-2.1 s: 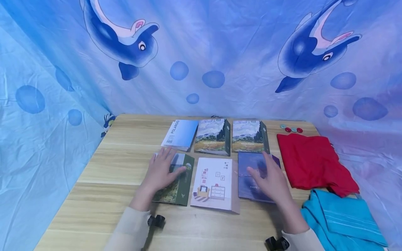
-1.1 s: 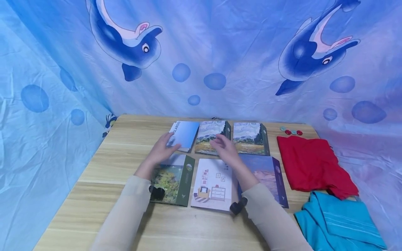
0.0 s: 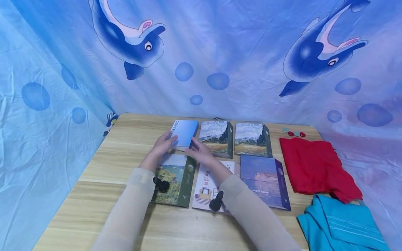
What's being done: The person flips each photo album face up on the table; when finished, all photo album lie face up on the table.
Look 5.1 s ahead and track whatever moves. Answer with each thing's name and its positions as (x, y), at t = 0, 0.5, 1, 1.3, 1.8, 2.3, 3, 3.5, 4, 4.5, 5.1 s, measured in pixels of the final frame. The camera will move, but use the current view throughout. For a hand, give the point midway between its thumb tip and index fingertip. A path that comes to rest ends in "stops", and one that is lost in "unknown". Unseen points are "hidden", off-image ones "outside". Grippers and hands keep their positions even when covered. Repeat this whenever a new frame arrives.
small blue Polaroid album: (183, 134) (190, 131) (190, 126) (186, 128) (180, 128) (180, 135) stops
wheat field painting album: (216, 139) (216, 139) (216, 139) (216, 139) (216, 139) (216, 139) (216, 139) (217, 139) (217, 138) (217, 135) (221, 130)
left hand: (169, 133) (175, 133) (182, 126) (176, 126) (171, 131) (164, 135) (188, 131) (205, 138) (209, 142) (209, 143) (213, 140)
right hand: (184, 142) (190, 135) (188, 131) (186, 133) (179, 143) (186, 141) (215, 132) (230, 134) (230, 135) (227, 135) (227, 130)

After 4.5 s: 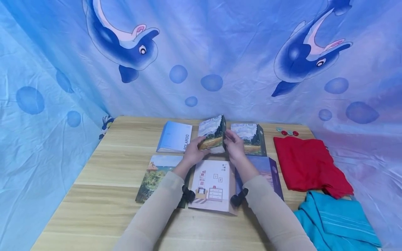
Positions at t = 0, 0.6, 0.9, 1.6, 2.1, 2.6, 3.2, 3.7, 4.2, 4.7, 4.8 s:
left hand: (205, 143) (208, 140) (211, 137) (204, 132) (198, 138) (207, 135) (233, 139) (239, 141) (237, 142) (244, 138) (246, 137)
right hand: (222, 135) (222, 130) (220, 129) (212, 137) (218, 137) (227, 133) (253, 132) (262, 135) (263, 135) (264, 130) (263, 128)

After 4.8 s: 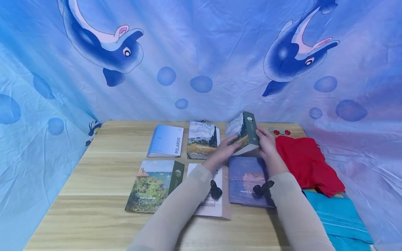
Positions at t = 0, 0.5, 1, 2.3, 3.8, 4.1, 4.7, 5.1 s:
left hand: (238, 138) (240, 130) (234, 129) (230, 136) (186, 152) (173, 162) (154, 188) (151, 199)
right hand: (254, 128) (251, 122) (244, 124) (252, 138) (217, 154) (202, 158) (180, 169) (171, 175)

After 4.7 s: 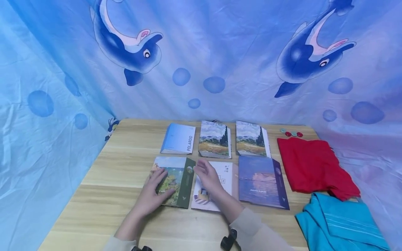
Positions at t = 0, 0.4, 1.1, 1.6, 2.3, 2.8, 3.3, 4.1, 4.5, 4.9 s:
green garden painting album: (170, 182) (171, 181) (178, 175) (181, 174) (169, 173) (172, 177) (168, 177) stops
left hand: (168, 182) (164, 191) (170, 186) (170, 175) (157, 173) (151, 174) (162, 169) (191, 175) (209, 190) (214, 198)
right hand: (192, 165) (184, 170) (189, 166) (184, 165) (176, 174) (178, 173) (191, 169) (227, 161) (232, 170) (228, 172)

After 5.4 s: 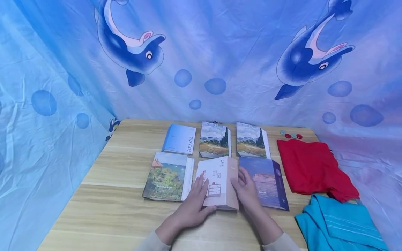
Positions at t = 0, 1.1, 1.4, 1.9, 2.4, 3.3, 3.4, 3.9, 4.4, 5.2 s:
white and pink room illustration album: (218, 183) (226, 178) (225, 178) (212, 179) (214, 182) (211, 183) stops
left hand: (209, 195) (217, 179) (216, 179) (203, 174) (198, 175) (228, 179) (233, 180) (254, 190) (258, 194) (255, 193)
right hand: (232, 174) (231, 165) (230, 166) (220, 174) (222, 174) (245, 164) (248, 164) (271, 168) (279, 172) (281, 174)

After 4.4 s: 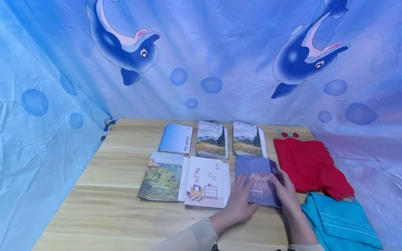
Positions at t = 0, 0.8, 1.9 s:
purple seascape photo album: (259, 181) (259, 179) (251, 173)
left hand: (254, 193) (251, 192) (252, 180)
right hand: (275, 171) (278, 172) (259, 173)

